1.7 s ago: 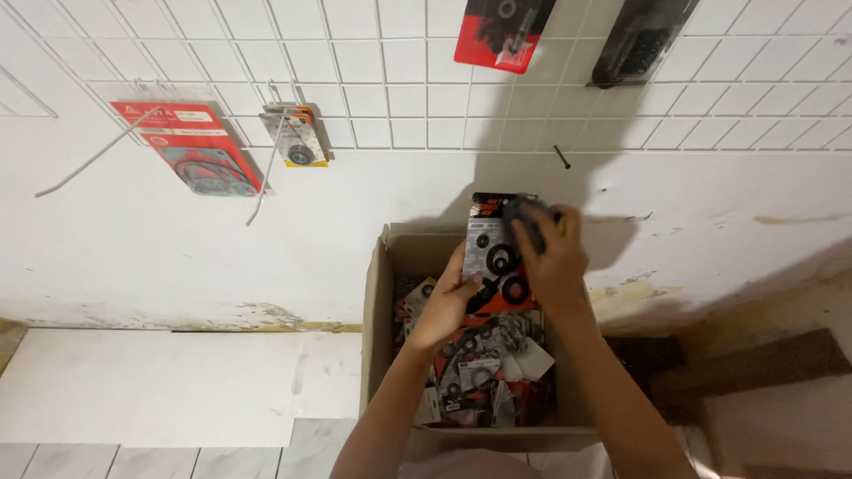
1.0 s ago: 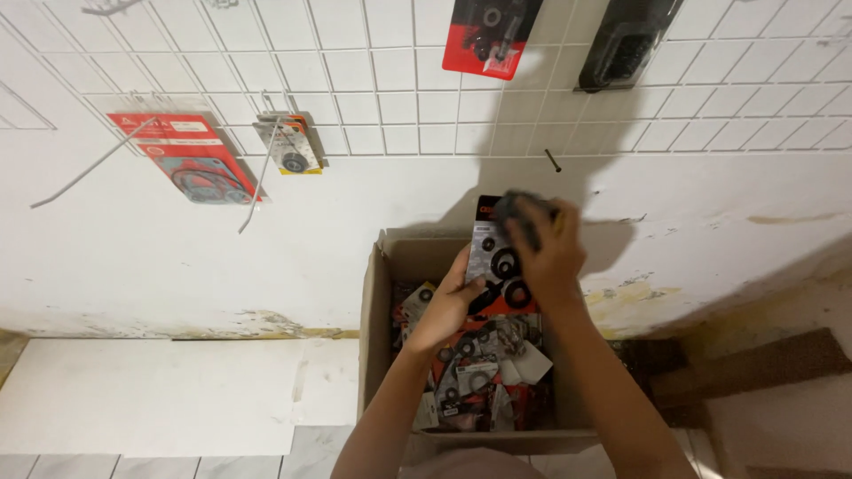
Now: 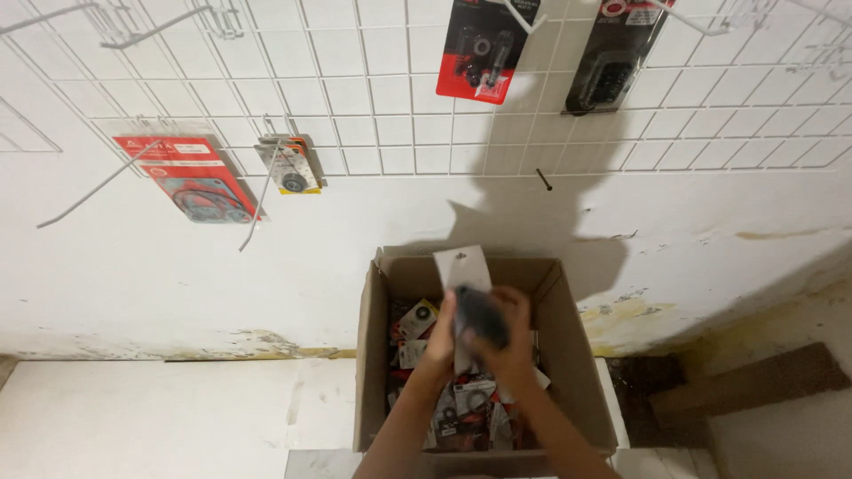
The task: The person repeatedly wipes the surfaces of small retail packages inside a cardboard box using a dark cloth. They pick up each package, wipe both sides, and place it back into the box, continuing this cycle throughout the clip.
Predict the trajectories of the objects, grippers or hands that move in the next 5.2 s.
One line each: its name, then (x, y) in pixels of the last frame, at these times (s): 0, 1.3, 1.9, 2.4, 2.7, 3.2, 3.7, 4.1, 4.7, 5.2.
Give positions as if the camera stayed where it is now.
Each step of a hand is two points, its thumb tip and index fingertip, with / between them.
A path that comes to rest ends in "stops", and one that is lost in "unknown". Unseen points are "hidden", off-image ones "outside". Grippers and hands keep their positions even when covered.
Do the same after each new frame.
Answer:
carded package of black ring seals: (470, 306) (481, 310) (472, 312) (452, 289) (455, 306) (448, 295) (440, 286) (454, 291) (469, 296) (471, 304)
dark gray cloth: (481, 317) (486, 278) (475, 269) (445, 321) (476, 270) (457, 306) (457, 334) (473, 307) (452, 314) (467, 265)
left hand: (451, 295)/(482, 295) (415, 303)/(449, 301) (445, 275)/(455, 289) (415, 258)/(429, 276) (424, 270)/(435, 280) (400, 274)/(444, 272) (387, 273)/(416, 276) (411, 277)/(445, 274) (427, 276)/(454, 295) (439, 279)/(461, 273)
right hand: (463, 337)/(498, 286) (478, 292)/(482, 266) (471, 282)/(468, 261) (440, 342)/(434, 309) (471, 283)/(471, 257) (451, 317)/(454, 299) (451, 351)/(447, 329) (466, 325)/(473, 302) (452, 332)/(441, 330) (459, 275)/(461, 251)

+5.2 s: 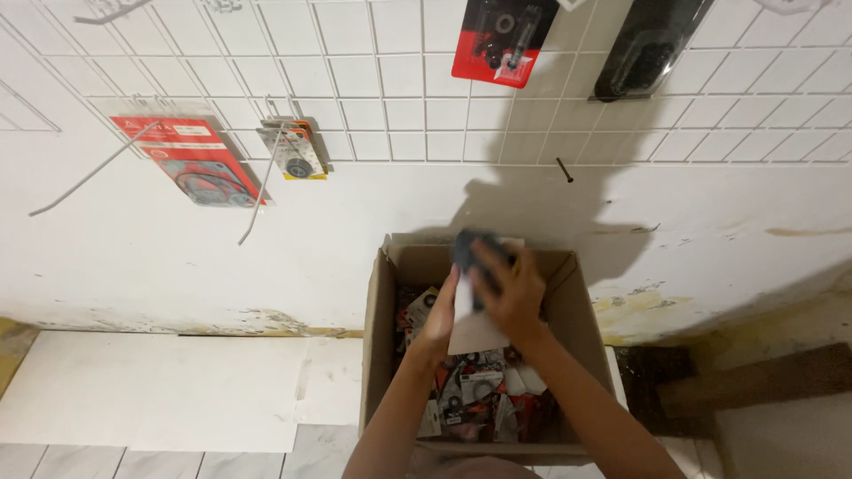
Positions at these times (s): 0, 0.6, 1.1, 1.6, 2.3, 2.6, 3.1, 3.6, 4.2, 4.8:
carded package of black ring seals: (483, 299) (484, 280) (478, 280) (477, 279) (466, 275) (486, 297) (481, 288) (475, 284) (479, 280) (478, 293)
dark gray cloth: (481, 259) (472, 259) (471, 288) (469, 306) (459, 321) (483, 270) (493, 267) (501, 276) (471, 318) (499, 326)
left hand: (451, 273)/(474, 266) (454, 259)/(476, 250) (451, 250)/(467, 256) (442, 251)/(463, 256) (425, 258)/(446, 252) (456, 269)/(480, 258) (449, 264)/(469, 252) (435, 249)/(455, 255) (441, 263)/(464, 263) (465, 268)/(472, 246)
right hand: (472, 269)/(476, 245) (467, 270)/(473, 245) (461, 300)/(466, 274) (457, 322)/(463, 295) (450, 332)/(459, 307) (472, 279)/(484, 254) (485, 279)/(497, 254) (491, 288)/(501, 264) (465, 329)/(472, 300) (483, 350)/(500, 308)

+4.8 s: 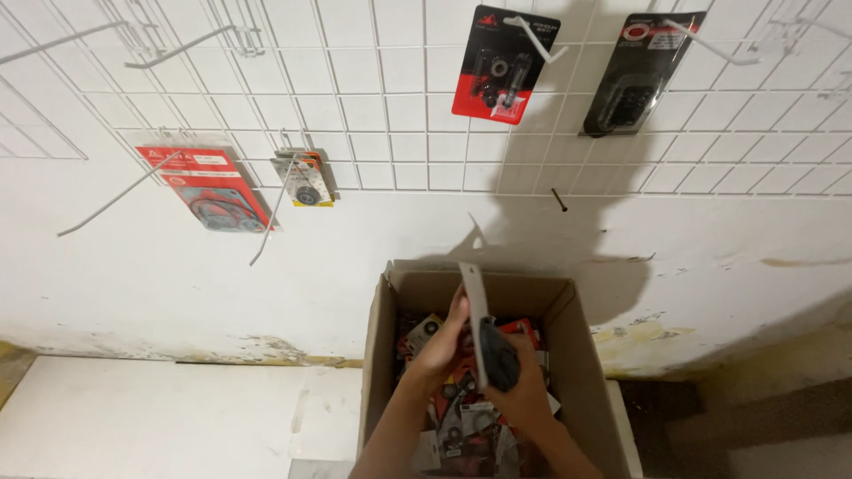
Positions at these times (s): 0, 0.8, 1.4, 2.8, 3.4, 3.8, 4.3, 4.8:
carded package of black ring seals: (477, 323) (472, 302) (493, 328) (507, 316) (495, 308) (497, 315) (501, 311) (494, 308)
dark gray cloth: (498, 357) (557, 325) (490, 324) (496, 294) (507, 296) (534, 279) (491, 298) (506, 302)
left hand: (463, 299)/(471, 277) (452, 314)/(440, 303) (478, 358)/(480, 316) (488, 338)/(486, 294) (480, 324)/(473, 283) (480, 333)/(479, 288) (479, 330)/(476, 287) (463, 301)/(457, 295)
right hand: (482, 381)/(500, 338) (550, 335)/(567, 306) (482, 339)/(490, 314) (490, 306)/(496, 287) (498, 307)/(501, 288) (525, 279)/(532, 262) (486, 312)/(487, 289) (500, 308)/(505, 291)

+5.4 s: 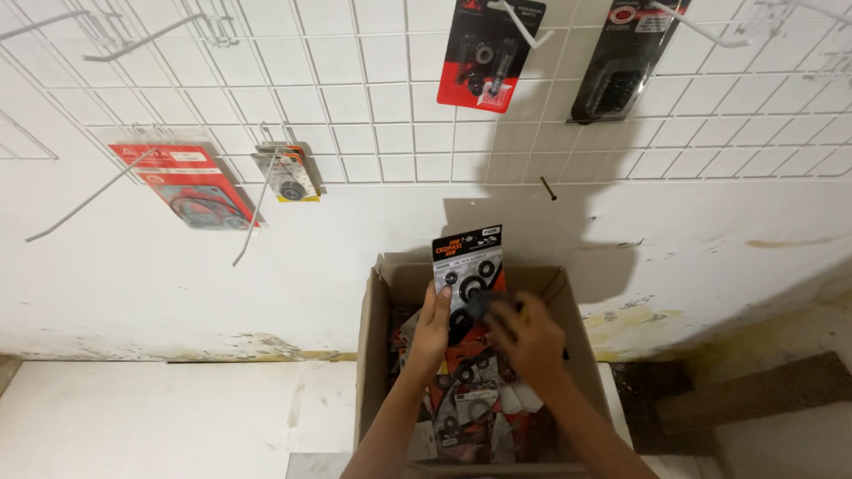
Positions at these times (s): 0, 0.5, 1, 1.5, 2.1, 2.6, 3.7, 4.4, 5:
carded package of black ring seals: (470, 285) (471, 285) (424, 282) (409, 280) (460, 300) (439, 293) (469, 322) (478, 320) (488, 321)
dark gray cloth: (493, 310) (496, 306) (503, 304) (500, 338) (483, 295) (503, 325) (467, 336) (483, 313) (491, 298)
left hand: (450, 280)/(434, 269) (451, 278)/(443, 260) (402, 291)/(403, 272) (388, 271)/(379, 266) (458, 325)/(442, 292) (429, 309)/(411, 290) (448, 345)/(452, 331) (475, 357)/(449, 319) (462, 352)/(468, 319)
right hand: (491, 321)/(496, 306) (487, 323)/(493, 310) (512, 308)/(501, 288) (508, 315)/(501, 306) (487, 291)/(489, 264) (506, 307)/(483, 300) (486, 306)/(482, 294) (468, 320)/(481, 286) (479, 304)/(498, 269)

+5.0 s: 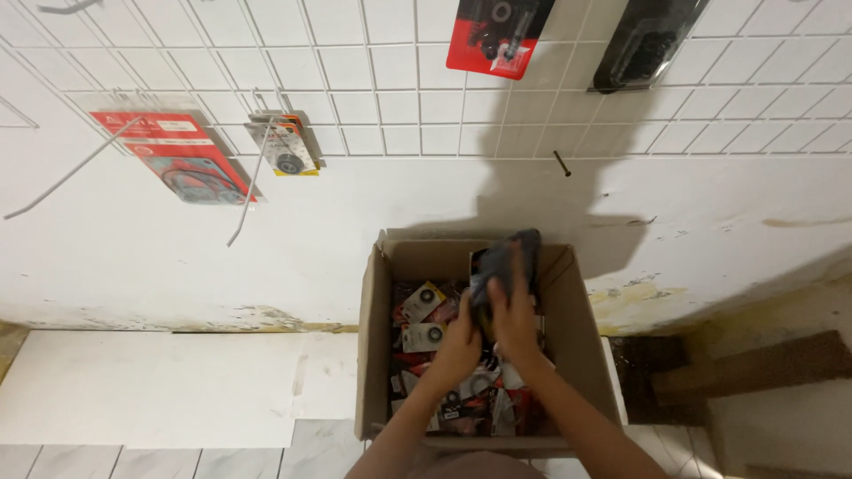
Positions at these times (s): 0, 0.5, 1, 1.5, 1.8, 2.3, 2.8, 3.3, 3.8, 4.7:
carded package of black ring seals: (498, 301) (495, 298) (491, 301) (500, 301) (493, 302) (483, 282) (492, 280) (493, 290) (493, 296) (504, 294)
dark gray cloth: (503, 278) (486, 293) (486, 295) (502, 285) (516, 290) (499, 315) (503, 307) (498, 298) (519, 271) (499, 289)
left hand: (471, 332)/(478, 298) (479, 327)/(482, 286) (472, 330)/(472, 288) (469, 329)/(476, 287) (474, 323)/(471, 291) (471, 304)/(463, 269) (473, 315)/(465, 276) (469, 326)/(468, 277) (478, 316)/(475, 278) (474, 328)/(484, 280)
right hand: (491, 284)/(511, 248) (461, 309)/(486, 266) (471, 311)/(491, 272) (484, 293)/(512, 256) (512, 292)/(534, 269) (490, 330)/(511, 292) (494, 321)/(488, 302) (494, 305)/(485, 282) (517, 268)/(520, 248) (487, 296)/(487, 277)

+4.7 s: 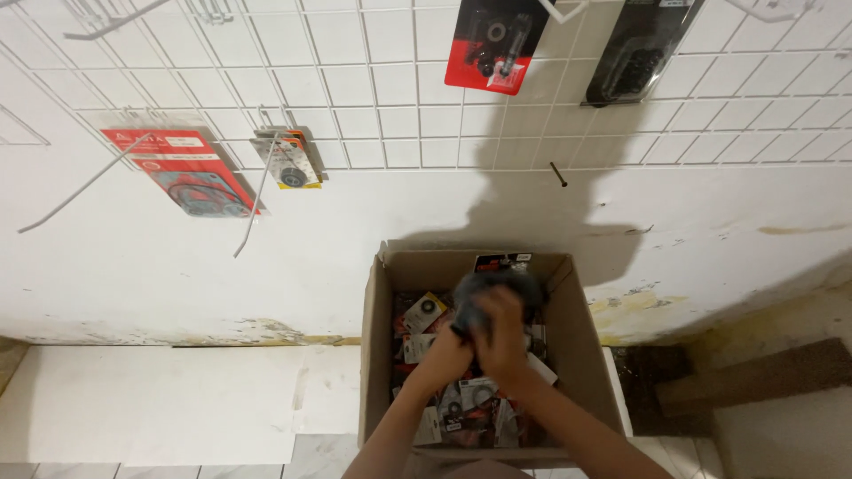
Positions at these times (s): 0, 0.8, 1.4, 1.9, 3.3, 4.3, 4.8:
carded package of black ring seals: (499, 306) (486, 296) (476, 287) (458, 280) (460, 324) (469, 327) (464, 321)
dark gray cloth: (494, 301) (493, 313) (506, 287) (518, 303) (468, 332) (461, 348) (460, 327)
left hand: (470, 340)/(479, 292) (463, 332)/(465, 287) (462, 312)/(457, 277) (446, 301)/(420, 274) (432, 313)/(465, 315) (438, 304)/(470, 308) (443, 313)/(457, 307)
right hand: (483, 308)/(482, 290) (478, 330)/(478, 306) (510, 294)/(516, 273) (525, 293)/(536, 276) (445, 364)/(441, 333) (441, 387)/(436, 355) (446, 362)/(442, 330)

